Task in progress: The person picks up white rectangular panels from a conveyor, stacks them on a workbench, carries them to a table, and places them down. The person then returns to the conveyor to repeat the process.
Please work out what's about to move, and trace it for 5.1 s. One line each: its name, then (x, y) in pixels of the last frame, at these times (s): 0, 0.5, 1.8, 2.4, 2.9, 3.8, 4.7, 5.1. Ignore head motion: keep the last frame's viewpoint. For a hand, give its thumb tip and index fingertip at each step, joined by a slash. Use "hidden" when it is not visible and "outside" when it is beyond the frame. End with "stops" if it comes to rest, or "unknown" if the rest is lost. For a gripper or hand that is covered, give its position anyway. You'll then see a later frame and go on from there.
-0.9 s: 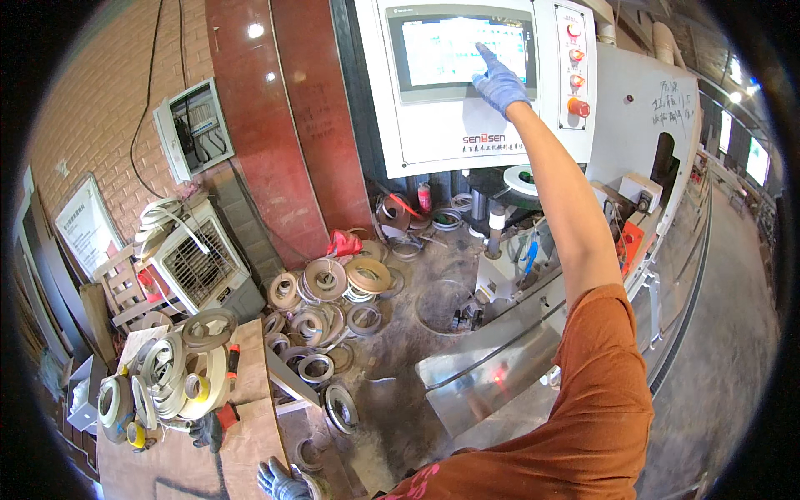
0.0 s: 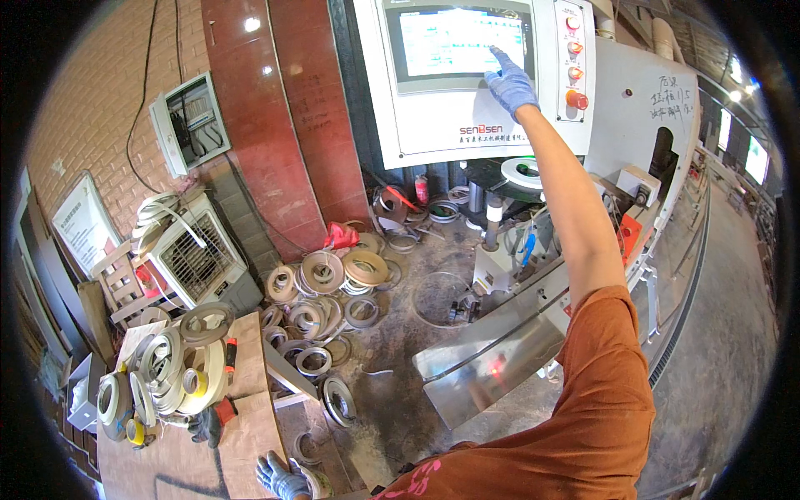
left hand: (303, 466)/(272, 454) (304, 467)/(274, 454) (303, 466)/(274, 455) (302, 468)/(273, 456) (293, 467)/(272, 456) (306, 462)/(287, 448) outside/(591, 485) outside
right hand: (489, 73)/(494, 48) (464, 75)/(467, 49) (509, 58)/(517, 38) (463, 68)/(465, 44) (435, 63)/(438, 40) (483, 426)/(480, 403) outside outside

